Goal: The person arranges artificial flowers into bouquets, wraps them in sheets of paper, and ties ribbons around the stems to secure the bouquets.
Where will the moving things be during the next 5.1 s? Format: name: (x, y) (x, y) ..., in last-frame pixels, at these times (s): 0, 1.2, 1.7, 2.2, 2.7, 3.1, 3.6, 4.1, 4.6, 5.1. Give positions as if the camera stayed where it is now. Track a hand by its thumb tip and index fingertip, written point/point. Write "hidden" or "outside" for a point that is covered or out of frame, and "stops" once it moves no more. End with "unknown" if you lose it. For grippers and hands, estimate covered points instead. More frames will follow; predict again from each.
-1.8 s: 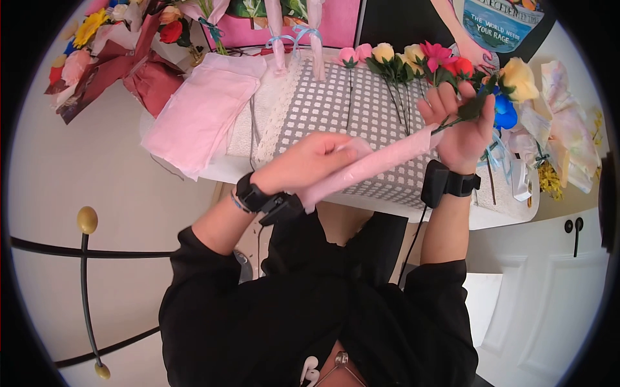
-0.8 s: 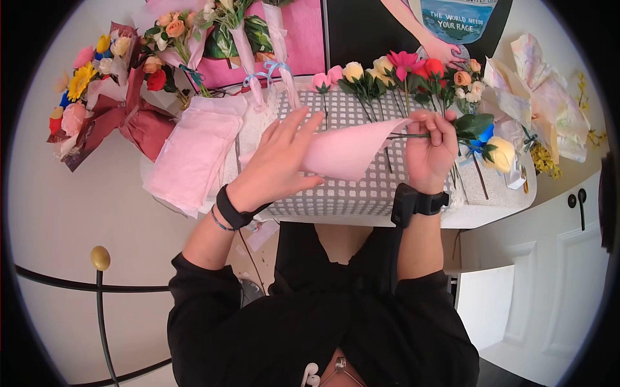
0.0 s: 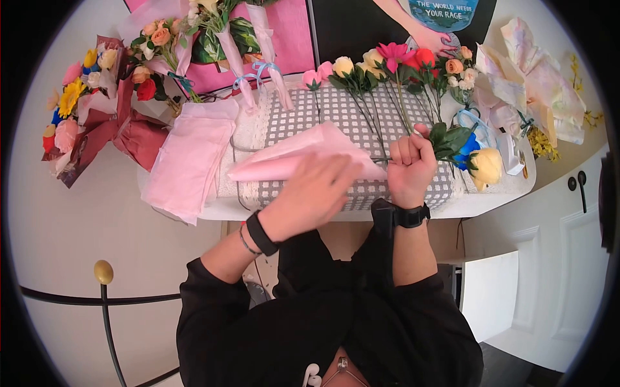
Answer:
pink wrapping paper sheet: (302, 155) (280, 144) (288, 158) (288, 158) (288, 158) (288, 158) (288, 158) (300, 186) (276, 168) (276, 168)
blue and yellow rose bunch: (453, 155) (392, 112) (390, 116) (396, 139) (399, 140) (399, 144) (400, 110) (403, 43) (380, 132) (373, 141)
pink rose: (314, 89) (314, 89) (314, 89) (343, 42) (375, 135) (378, 133) (379, 106) (368, 37) (370, 141) (367, 148)
left hand: (347, 200)/(361, 172) (277, 154)/(263, 143) (307, 114)/(290, 121) (334, 87)/(326, 90) (338, 162)/(335, 157) (344, 163)/(346, 151) (348, 145)/(350, 135) (344, 102)/(347, 88) (332, 168)/(337, 157) (303, 205)/(302, 183)
right hand: (416, 135)/(418, 128) (351, 113)/(347, 110) (348, 129)/(346, 139) (357, 169)/(360, 183) (357, 170)/(356, 167) (350, 164)/(340, 161) (351, 160)/(350, 147) (341, 186)/(333, 181) (356, 188)/(349, 167) (340, 178)/(337, 162)

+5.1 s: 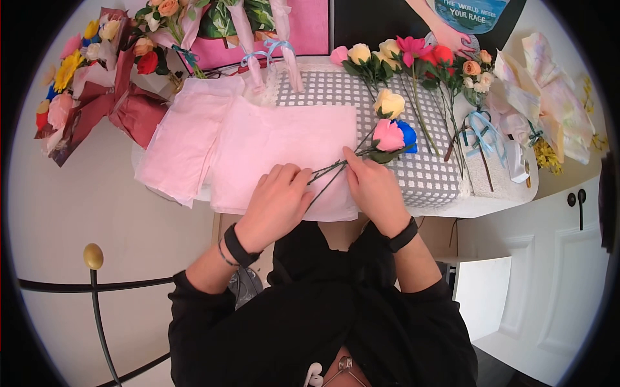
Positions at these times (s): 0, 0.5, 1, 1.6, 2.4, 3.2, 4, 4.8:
pink wrapping paper sheet: (283, 153) (283, 153) (280, 158) (277, 157) (280, 154) (279, 149) (270, 139) (295, 127)
blue and yellow rose bunch: (389, 134) (387, 132) (381, 134) (380, 134) (382, 133) (388, 142) (400, 135) (420, 111)
pink rose: (382, 139) (377, 128) (371, 133) (370, 134) (373, 134) (366, 125) (391, 115) (415, 139)
left hand: (311, 194)/(312, 171) (302, 186)/(299, 173) (301, 194)/(304, 183) (305, 190)/(298, 187) (309, 197)/(306, 183) (296, 194)/(292, 185) (282, 183)/(277, 181) (300, 170)/(288, 167)
right hand: (352, 168)/(349, 151) (349, 156)/(346, 144) (356, 172)/(344, 147) (358, 176)/(344, 151) (335, 162)/(350, 159) (303, 188)/(288, 168) (304, 168)/(301, 163) (317, 163)/(315, 156)

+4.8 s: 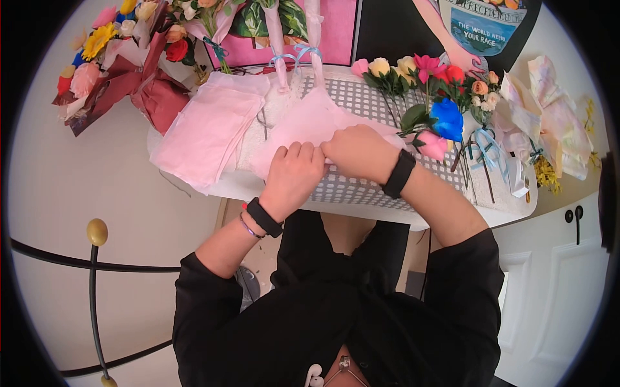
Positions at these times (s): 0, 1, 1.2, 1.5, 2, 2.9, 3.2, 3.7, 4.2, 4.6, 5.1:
pink wrapping paper sheet: (318, 128) (335, 125) (334, 129) (348, 122) (344, 122) (360, 118) (354, 133) (399, 134) (392, 111) (410, 126) (406, 121)
blue and yellow rose bunch: (434, 121) (447, 123) (445, 126) (452, 147) (441, 141) (446, 124) (460, 133) (464, 130) (443, 92) (461, 126) (459, 116)
pink rose: (428, 145) (437, 126) (434, 127) (433, 131) (435, 134) (437, 140) (446, 145) (446, 128) (420, 83) (430, 107) (441, 136)
left hand: (323, 166)/(313, 161) (331, 161)/(327, 152) (330, 167)/(325, 158) (329, 164)/(321, 158) (334, 165)/(325, 158) (340, 161)/(328, 154) (340, 154)/(328, 148) (340, 152)/(331, 143) (352, 161)/(341, 158) (351, 156)/(335, 148) (352, 153)/(342, 146)
right hand: (339, 160)/(337, 154) (350, 155)/(348, 149) (351, 155)/(347, 147) (345, 155)/(345, 149) (352, 151)/(349, 145) (353, 148)/(352, 141) (357, 150)/(357, 147) (355, 146)/(355, 141) (351, 138)/(348, 128) (361, 149)/(360, 143) (357, 147)/(361, 140)

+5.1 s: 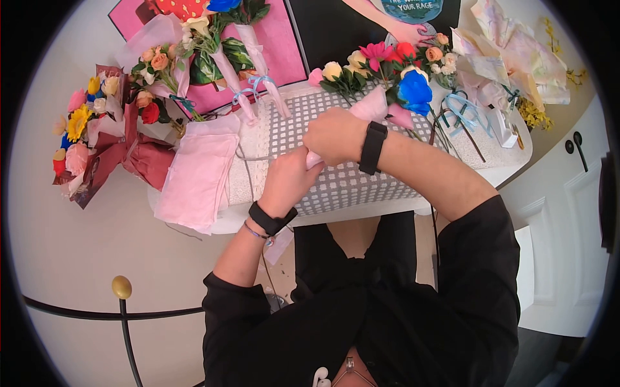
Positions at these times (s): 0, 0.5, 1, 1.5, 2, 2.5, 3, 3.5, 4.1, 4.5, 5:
pink wrapping paper sheet: (360, 114) (357, 116) (352, 113) (367, 113) (360, 109) (356, 110) (352, 114) (351, 108) (358, 101) (348, 100) (334, 88)
blue and yellow rose bunch: (410, 90) (399, 82) (390, 71) (411, 90) (406, 90) (406, 88) (402, 78) (404, 78) (408, 85) (402, 63) (378, 34)
pink rose: (399, 116) (392, 104) (375, 86) (385, 89) (391, 99) (398, 111) (384, 91) (376, 75) (389, 84) (398, 91) (377, 58)
left hand: (320, 161)/(310, 157) (319, 168)/(311, 159) (310, 165)/(305, 161) (304, 164)/(299, 161) (303, 159)/(298, 148) (310, 158)/(305, 154) (309, 160)/(302, 156) (302, 153)/(298, 152) (302, 147)/(295, 148) (303, 146)/(297, 148) (309, 143)/(306, 146)
right hand: (322, 154)/(324, 147) (328, 160)/(329, 153) (322, 156)/(323, 148) (332, 156)/(327, 152) (325, 148)/(315, 140) (333, 142)/(323, 135) (319, 144)/(314, 140) (320, 146)/(321, 142) (319, 149)/(324, 145) (304, 144)/(303, 139) (301, 139)/(304, 136)

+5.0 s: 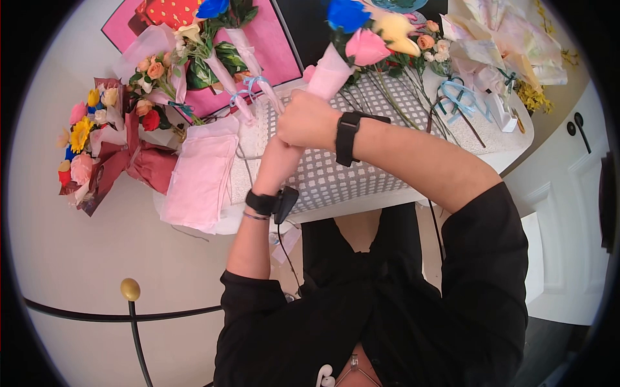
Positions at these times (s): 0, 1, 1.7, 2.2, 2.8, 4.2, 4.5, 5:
pink wrapping paper sheet: (325, 82) (321, 92) (364, 89) (376, 88) (386, 97) (361, 93) (322, 89) (322, 56)
blue and yellow rose bunch: (363, 25) outside (340, 2) (354, 5) (370, 10) (362, 5) outside outside
pink rose: (364, 49) (295, 13) (371, 9) (381, 10) (406, 16) (389, 18) (321, 0) outside
left hand: (304, 138)/(302, 141) (342, 143)/(343, 156) (348, 154)/(363, 147) (352, 160)/(363, 149) (386, 178)/(386, 165) (370, 149)/(364, 158) (347, 133)/(344, 148) (350, 92)/(351, 105)
right hand: (295, 135)/(298, 131) (300, 136)/(294, 121) (339, 128)/(325, 127) (355, 128)/(339, 128) (358, 142)/(343, 142) (349, 131)/(351, 136) (421, 111)/(416, 108) (479, 94)/(479, 89)

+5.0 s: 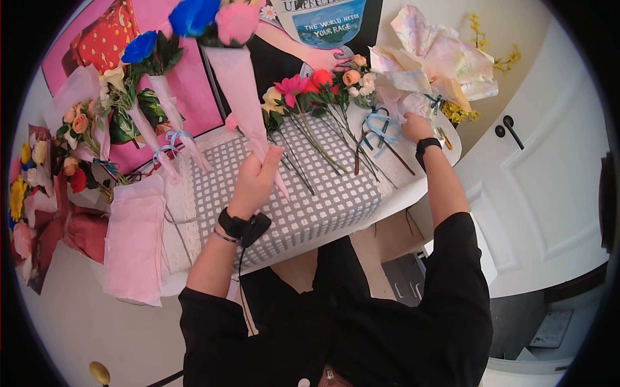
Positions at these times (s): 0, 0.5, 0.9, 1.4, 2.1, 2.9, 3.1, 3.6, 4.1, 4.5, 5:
pink wrapping paper sheet: (247, 111) (249, 113) (197, 167) (195, 221) (294, 177) (292, 218) (286, 215) (279, 210) (277, 203) (278, 184) (276, 187)
blue and yellow rose bunch: (201, 23) (177, 63) (160, 100) (144, 150) (303, 129) (310, 136) (302, 130) (288, 137) (286, 140) (287, 141) (278, 144)
pink rose: (235, 25) (205, 60) (182, 95) (158, 143) (317, 149) (325, 158) (317, 152) (303, 156) (298, 158) (299, 160) (294, 161)
light blue ribbon: (383, 131) (373, 104) (239, 103) (252, 216) (244, 235) (264, 242) (262, 241) (273, 240) (274, 231) (250, 214) (249, 216)
left hand: (278, 150)/(278, 162) (273, 154)/(277, 174) (235, 203)/(246, 220) (220, 237)/(231, 259) (293, 231)/(290, 242) (289, 254)/(292, 261) (285, 254)/(286, 263) (279, 247)/(276, 256) (276, 241)/(271, 252) stops
right hand: (405, 123)/(404, 117) (380, 87)/(384, 89) (256, 106)/(260, 107) (290, 217)/(290, 215) (278, 218)/(265, 213) (271, 246)/(250, 233) (274, 250)/(262, 247) (292, 248)/(296, 246) (286, 235)/(293, 241) (261, 224)/(270, 220) (256, 223)/(262, 224)

